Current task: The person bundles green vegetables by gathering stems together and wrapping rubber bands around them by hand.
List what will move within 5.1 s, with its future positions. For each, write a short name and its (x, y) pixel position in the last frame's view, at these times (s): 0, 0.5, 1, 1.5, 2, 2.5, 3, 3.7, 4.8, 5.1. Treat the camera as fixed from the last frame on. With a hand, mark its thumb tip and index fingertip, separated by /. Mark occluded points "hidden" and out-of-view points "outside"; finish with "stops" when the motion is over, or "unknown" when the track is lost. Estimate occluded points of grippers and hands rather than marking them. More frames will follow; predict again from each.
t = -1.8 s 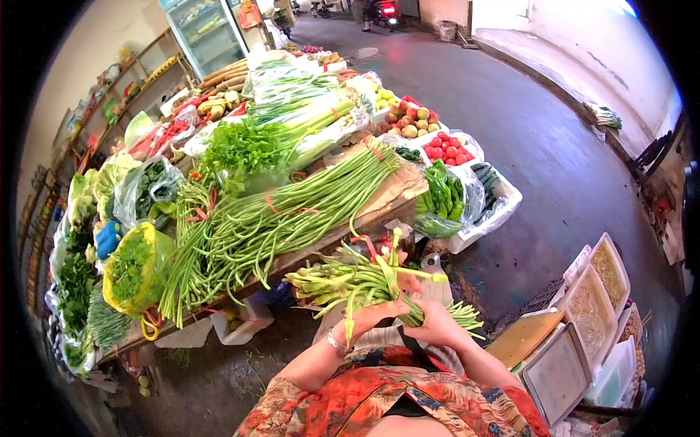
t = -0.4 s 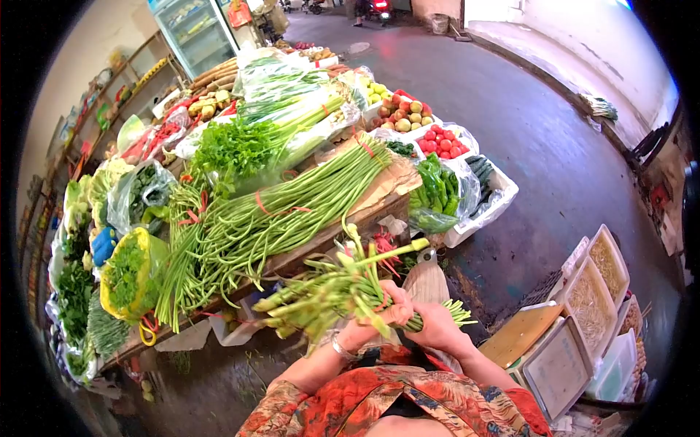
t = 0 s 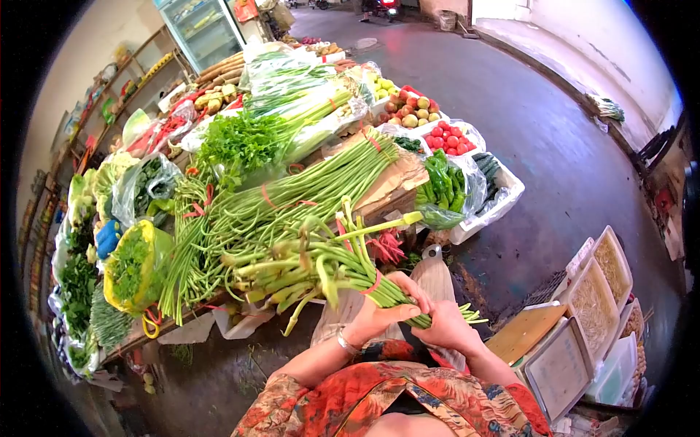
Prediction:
bunch of green garlic scapes tied with red ribbon: (377, 288) (387, 293) (385, 292) (374, 317) (374, 322) stops
left hand: (415, 307)/(410, 293) (421, 314)/(414, 304) (420, 315)/(417, 306) (373, 321)/(379, 319) (390, 286)/(394, 286) (386, 286)/(389, 286) (383, 286)/(386, 286) (383, 287)/(387, 285) (377, 298)/(384, 283) (377, 295)/(384, 283)
right hand: (414, 326)/(415, 313) (406, 339)/(410, 319) (415, 340)/(415, 322) (413, 324)/(411, 316) (403, 328)/(399, 317) (388, 325)/(384, 305) (386, 288)/(387, 286) (388, 290)/(383, 284) (385, 310)/(379, 301) (385, 307)/(378, 296)

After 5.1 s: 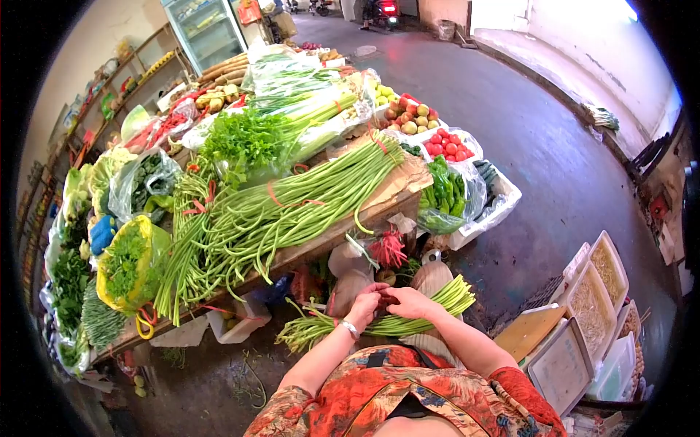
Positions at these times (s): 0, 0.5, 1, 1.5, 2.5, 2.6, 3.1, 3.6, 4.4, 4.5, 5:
right hand: (390, 310)/(382, 298) (390, 306)/(382, 287) (389, 305)/(382, 281) (390, 307)/(379, 283) (390, 310)/(378, 292) (390, 307)/(379, 288) (391, 302)/(381, 277) (392, 302)/(385, 285) (393, 304)/(389, 295) (392, 306)/(387, 299) (399, 291)/(396, 272)

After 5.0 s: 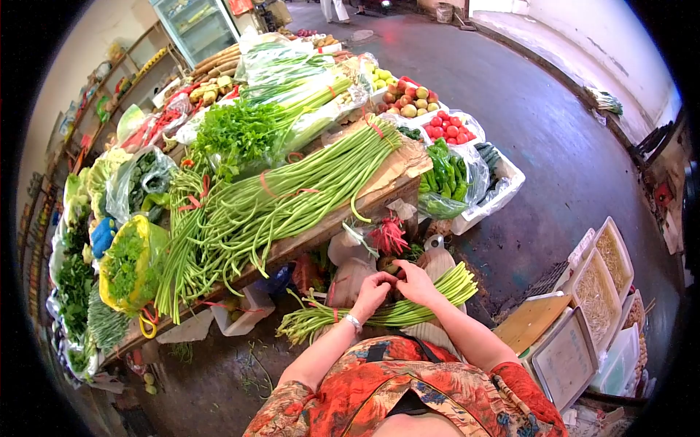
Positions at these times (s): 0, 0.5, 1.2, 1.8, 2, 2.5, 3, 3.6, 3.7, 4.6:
bunch of green garlic scapes tied with red ribbon: (380, 315) (380, 315) (380, 315) (380, 315) (380, 315) (383, 313) (381, 311) (379, 318) (382, 313) (377, 247)
left hand: (388, 286)/(396, 279) (387, 284)/(393, 268) (391, 288)/(399, 278) (391, 288)/(399, 278) (391, 288)/(399, 278) (390, 309)/(386, 293) (372, 321)/(377, 307) (370, 323)/(373, 314) (377, 322)/(380, 307) (423, 268)/(434, 251)
right hand: (400, 280)/(396, 260) (400, 282)/(395, 270) (399, 284)/(397, 283) (398, 285)/(397, 283) (399, 285)/(398, 284) (394, 290)/(390, 286) (384, 306)/(383, 289) (392, 323)/(387, 310) (399, 319)/(393, 305) (419, 321)/(415, 292)

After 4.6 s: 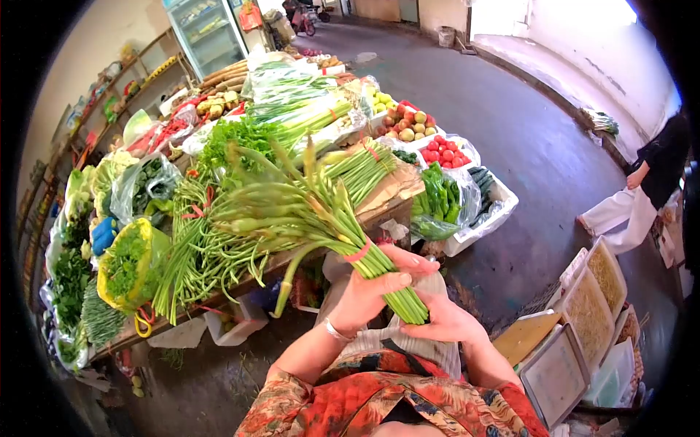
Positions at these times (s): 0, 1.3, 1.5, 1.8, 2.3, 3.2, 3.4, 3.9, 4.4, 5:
bunch of green garlic scapes tied with red ribbon: (366, 260) (405, 274) (417, 287) (421, 304) (349, 274) (363, 235) (416, 222) (412, 219) (452, 291) (473, 251)
left hand: (405, 277)/(417, 263) (430, 282)/(432, 266) (458, 299)/(460, 294) (468, 306)/(458, 304) (450, 299)/(441, 289) (458, 279)/(451, 273) (462, 272)/(456, 268) (439, 264)/(429, 260) (443, 305)/(445, 290) (453, 302)/(453, 284)
right hand: (404, 330)/(401, 304) (428, 341)/(446, 274) (423, 325)/(436, 290) (424, 320)/(435, 291) (413, 322)/(416, 308) (393, 328)/(397, 308) (395, 326)/(396, 316) (420, 321)/(421, 276) (437, 306)/(432, 271) (434, 272)/(443, 262)

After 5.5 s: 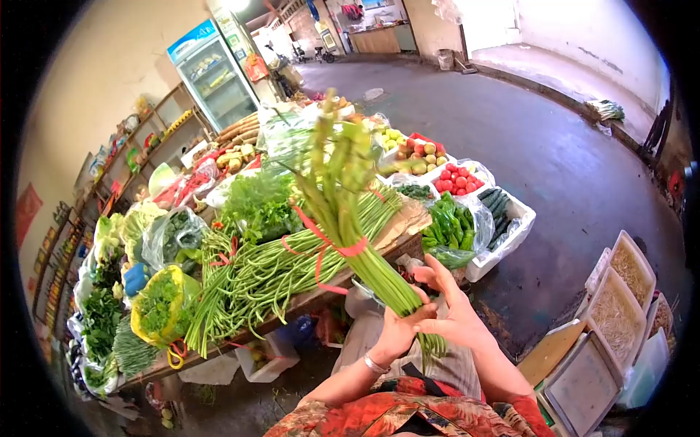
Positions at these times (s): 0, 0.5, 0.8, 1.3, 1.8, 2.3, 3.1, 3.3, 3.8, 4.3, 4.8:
bunch of green garlic scapes tied with red ribbon: (361, 258) (337, 249) (340, 249) (306, 271) (316, 279) (319, 281) (329, 283) (332, 282) (326, 275) (325, 271) (332, 267)
left hand: (434, 308)/(427, 300) (417, 296)/(411, 295) (418, 299)/(412, 296) (379, 287)/(372, 286) (376, 288)/(370, 287) (378, 290)/(372, 287) (376, 289)/(369, 290) (379, 289)/(371, 288) (382, 290)/(374, 287) (392, 289)/(384, 285) (411, 297)/(404, 294)
right hand: (413, 329)/(431, 258) (408, 338)/(414, 310) (409, 345)/(407, 324) (592, 398)/(587, 403) (603, 412)/(603, 420) (583, 401)/(585, 407) (489, 299)/(491, 282) (490, 290)/(490, 280) (465, 315)/(466, 320) (447, 342)/(456, 309) (414, 345)/(418, 313)

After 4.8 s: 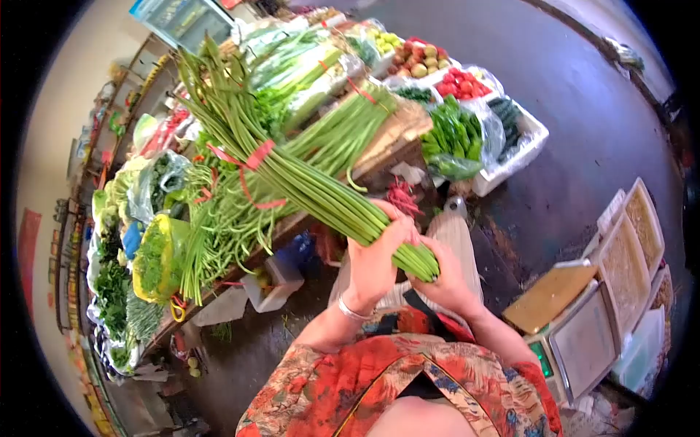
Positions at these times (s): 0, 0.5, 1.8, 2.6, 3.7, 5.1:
bunch of green garlic scapes tied with red ribbon: (306, 188) (311, 189) (351, 207) (344, 199) (341, 196) (433, 250)
left hand: (404, 223)/(395, 219) (392, 216)/(388, 214) (390, 220)/(387, 221) (393, 222)/(388, 222) (392, 223)/(392, 221) (433, 257)/(425, 242)
right hand: (412, 277)/(416, 238) (402, 278)/(408, 258) (423, 252)/(406, 252) (397, 282)/(394, 271) (400, 284)/(399, 269) (409, 284)/(404, 257)

